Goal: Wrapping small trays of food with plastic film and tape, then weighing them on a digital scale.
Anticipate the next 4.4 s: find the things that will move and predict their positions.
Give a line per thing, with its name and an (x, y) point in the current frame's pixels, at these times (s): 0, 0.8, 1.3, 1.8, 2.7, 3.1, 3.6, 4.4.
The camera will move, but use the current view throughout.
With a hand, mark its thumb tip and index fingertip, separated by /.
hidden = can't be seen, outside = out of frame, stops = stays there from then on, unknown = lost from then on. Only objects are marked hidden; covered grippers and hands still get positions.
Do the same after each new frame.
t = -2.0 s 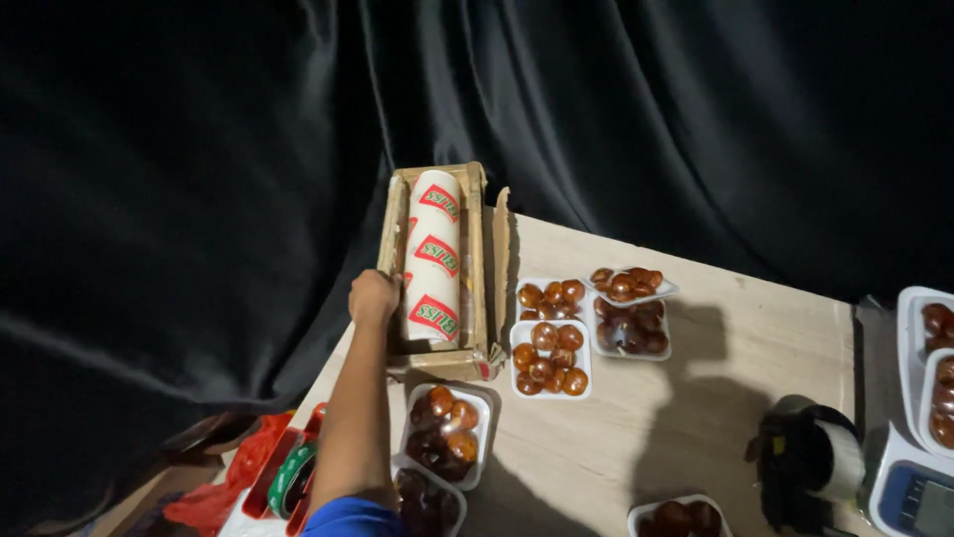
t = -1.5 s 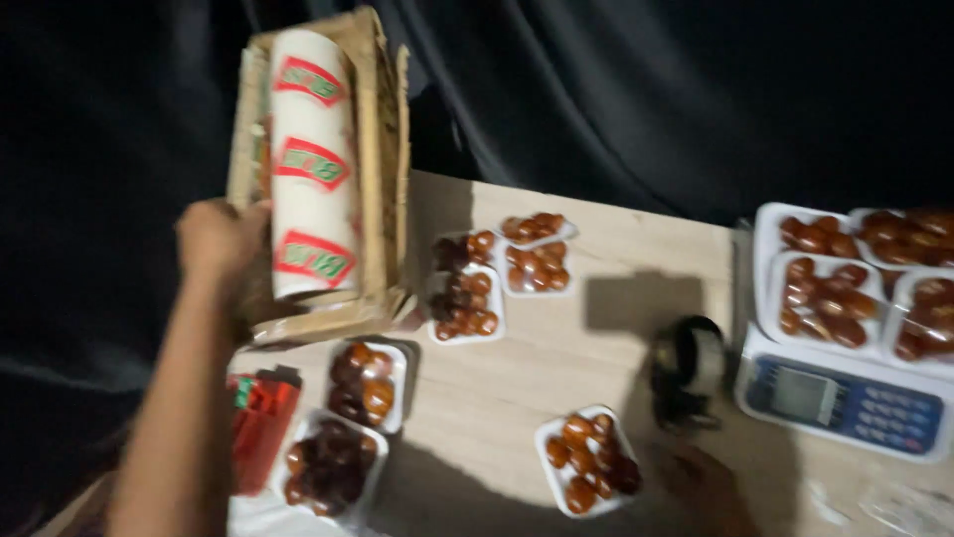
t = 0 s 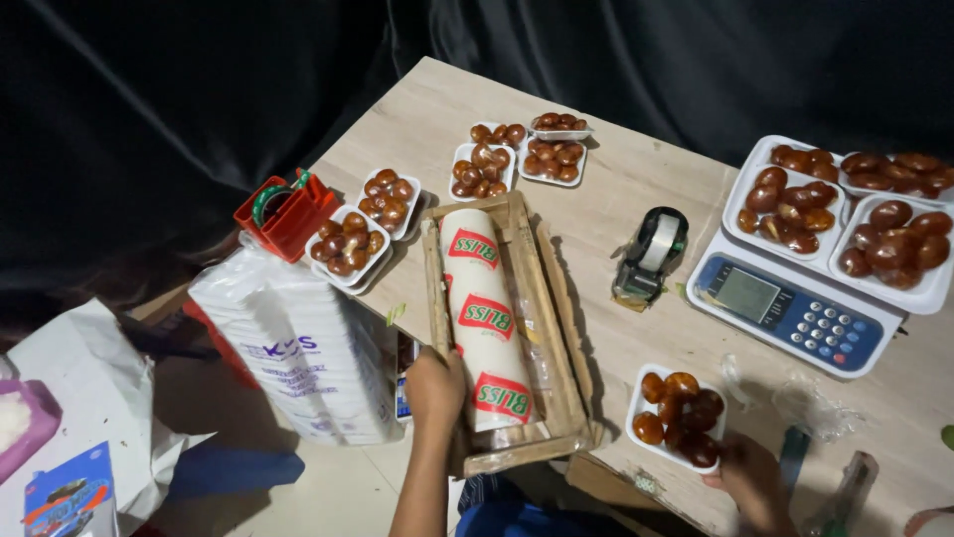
wooden film dispenser box: (504, 334) (533, 342) (532, 335) (536, 320) (528, 316) stops
Bliss plastic film roll: (486, 321) (513, 339) (516, 339) (522, 325) (518, 309) (516, 318) (509, 310) (517, 304)
white foam tray of brown fruit: (677, 418) (702, 424) (710, 420) (696, 413) stops
left hand: (452, 351)/(439, 364) (546, 391)/(521, 380) (568, 376)/(531, 379) (583, 361)/(536, 378) (538, 328)/(545, 312) (591, 320)/(593, 313) (591, 303)/(586, 299) (558, 299)/(559, 269)
right hand: (720, 448)/(706, 451) (744, 464)/(726, 454) (739, 458)/(723, 454) (742, 462)/(729, 461) (630, 322)/(588, 302) (626, 319)/(598, 290) (588, 307)/(583, 302) (584, 280)/(577, 283)

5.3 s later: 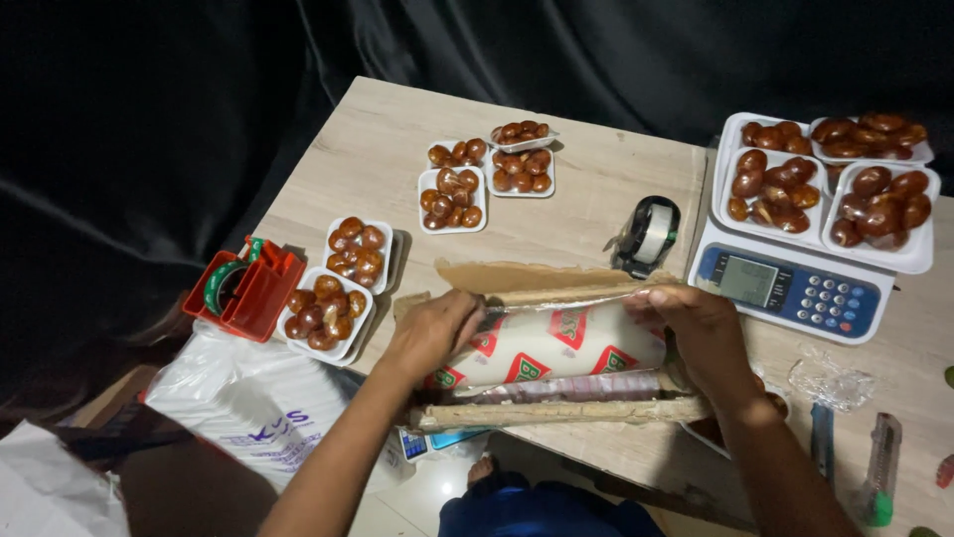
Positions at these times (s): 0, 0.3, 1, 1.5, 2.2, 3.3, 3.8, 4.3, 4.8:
Bliss plastic film roll: (544, 343) (553, 346) (553, 345) (547, 361) (555, 379) stops
white foam tray of brown fruit: (738, 418) (738, 418) (738, 418) (738, 418) (738, 418) (782, 410) (553, 415) (554, 406) (565, 415)
left hand: (481, 322)/(474, 311) (447, 329)/(450, 322) (529, 312)/(514, 305) (569, 329)/(565, 281) (567, 301)/(576, 296) (574, 295)/(578, 293) (608, 301)/(611, 310) (647, 308)/(595, 344) (671, 401)/(644, 433)
right hand: (649, 295)/(634, 296) (668, 286)/(649, 290) (657, 261)/(641, 264) (585, 300)/(580, 294) (748, 456)/(743, 451) (818, 455)/(803, 438) (607, 445)/(600, 423) (603, 439)/(598, 419) (607, 435)/(603, 415)

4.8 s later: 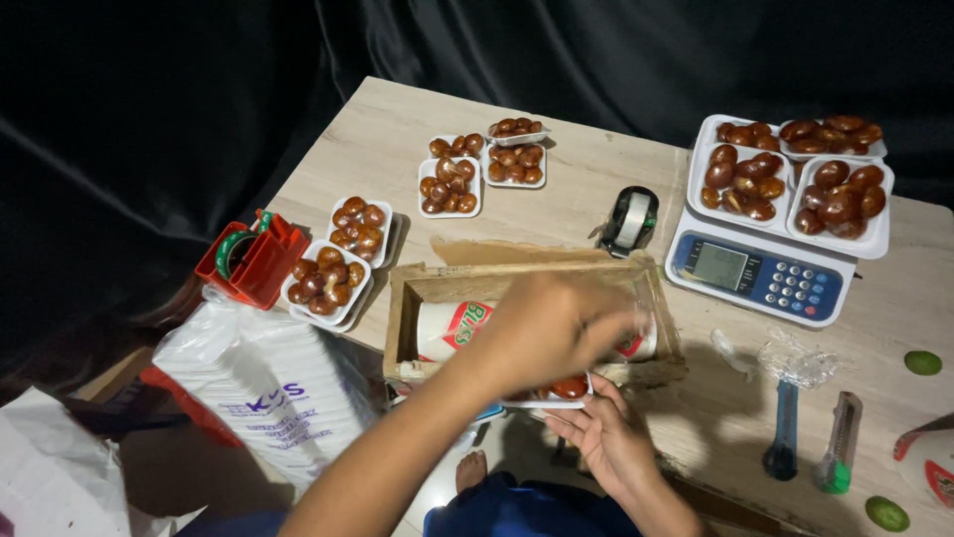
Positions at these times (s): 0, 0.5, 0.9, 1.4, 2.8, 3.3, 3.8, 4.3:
white foam tray of brown fruit: (544, 373) (537, 364) (533, 373) (537, 377) (533, 379) (535, 382) (534, 382) (534, 392)
left hand: (625, 319)/(603, 352) (620, 528)/(618, 516) (581, 484)/(578, 489) (562, 428)/(568, 417) (488, 424)/(503, 419) (466, 457)/(465, 455) (458, 434)/(469, 449) (476, 373)/(503, 373)
right hand: (584, 396)/(581, 379) (593, 400)/(572, 372) (639, 386)/(566, 370) (587, 406)/(573, 376) (581, 396)/(570, 384) (579, 404)/(571, 384) (580, 410)/(570, 387) (587, 423)/(573, 398)

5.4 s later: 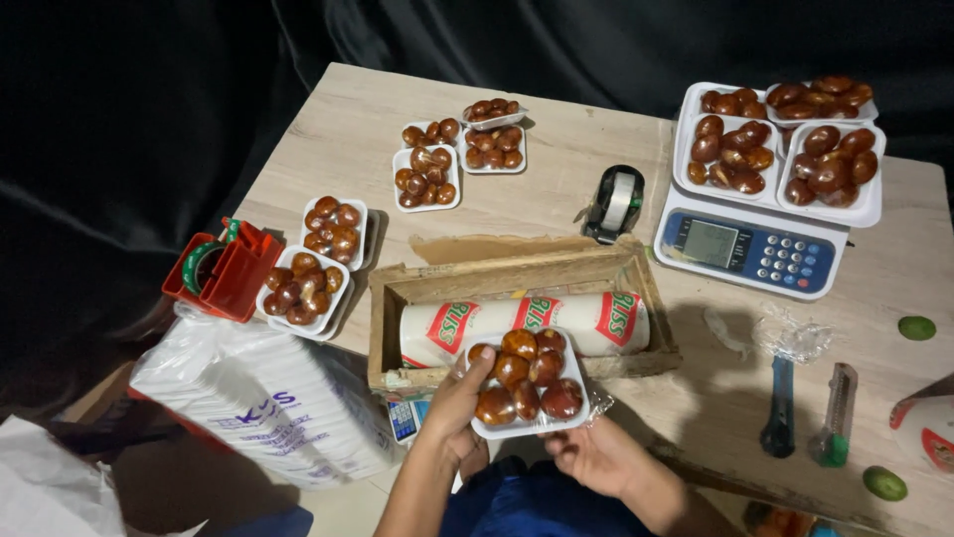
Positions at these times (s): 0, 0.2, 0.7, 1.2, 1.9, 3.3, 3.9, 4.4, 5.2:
white foam tray of brown fruit: (525, 382) (528, 391) (531, 395) (536, 403) (506, 420) (548, 441) (547, 441) (552, 442) (561, 447)
clear and green utility knife: (836, 415) (836, 415) (836, 415) (836, 415) (827, 403) (511, 362) (478, 367) (630, 361) (795, 380)
left hand: (492, 351)/(494, 348) (492, 359)/(493, 357) (495, 365)/(496, 357) (507, 383)/(522, 374) (487, 404)/(494, 376) (527, 420)/(534, 406) (525, 419)/(533, 405) (533, 420)/(538, 410) (544, 425)/(545, 410)
right hand: (561, 403)/(547, 416) (560, 387)/(555, 387) (559, 355)/(543, 351) (572, 354)/(547, 351) (805, 426)/(829, 414) (549, 378)/(521, 358) (518, 369)/(514, 350) (663, 353)/(654, 357) (852, 393)/(835, 373)

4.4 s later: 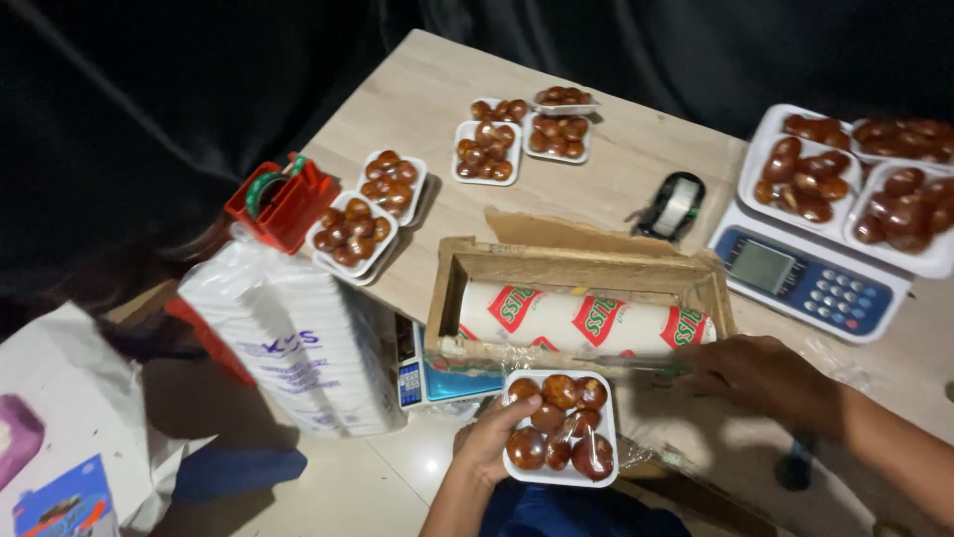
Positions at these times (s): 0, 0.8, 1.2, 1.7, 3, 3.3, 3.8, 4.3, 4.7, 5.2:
white foam tray of brown fruit: (559, 428) (566, 435) (597, 445) (600, 449) (608, 460) (605, 460) (595, 463) (544, 453) (565, 428) (564, 427)
clear and green utility knife: (656, 359) (819, 413) (683, 357) (564, 338) (572, 337) (554, 352) (634, 364) (794, 356) (848, 378) (824, 455)
left hand: (544, 403)/(550, 395) (554, 409)/(557, 397) (577, 417)/(563, 400) (581, 422)/(573, 407) (589, 435)/(580, 416) (586, 433)/(579, 415) (572, 434)/(566, 418) (524, 421)/(528, 396) (546, 401)/(552, 377) (544, 397)/(550, 372)
right hand: (689, 362)/(678, 365) (878, 441)/(865, 418) (722, 377)/(722, 376) (576, 346)/(608, 339) (596, 333)/(603, 329) (574, 342)/(579, 341) (650, 341)/(673, 341) (834, 353)/(842, 368) (869, 410)/(858, 436) (823, 463)/(822, 462)

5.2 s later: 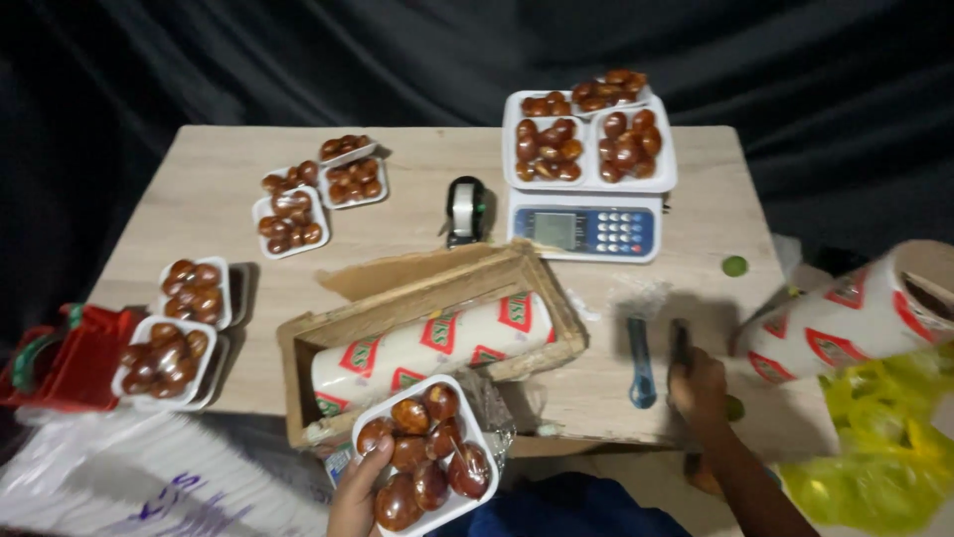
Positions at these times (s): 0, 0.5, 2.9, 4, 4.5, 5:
wooden film dispenser box: (432, 340) (432, 340) (364, 281) (102, 179) (71, 177) (7, 168)
Bliss plastic film roll: (432, 346) (432, 346) (363, 296) (105, 170) (76, 170) (13, 163)
white foam tray of brown fruit: (425, 455) (394, 471) hidden hidden hidden (204, 295)
left hand: (390, 438)/(400, 408) (356, 462)/(363, 430) unknown
right hand: (682, 362)/(683, 361) (665, 342)/(686, 311) (417, 240)/(425, 251) (195, 175)/(225, 176) (167, 177)/(209, 172) (327, 323)/(309, 330)

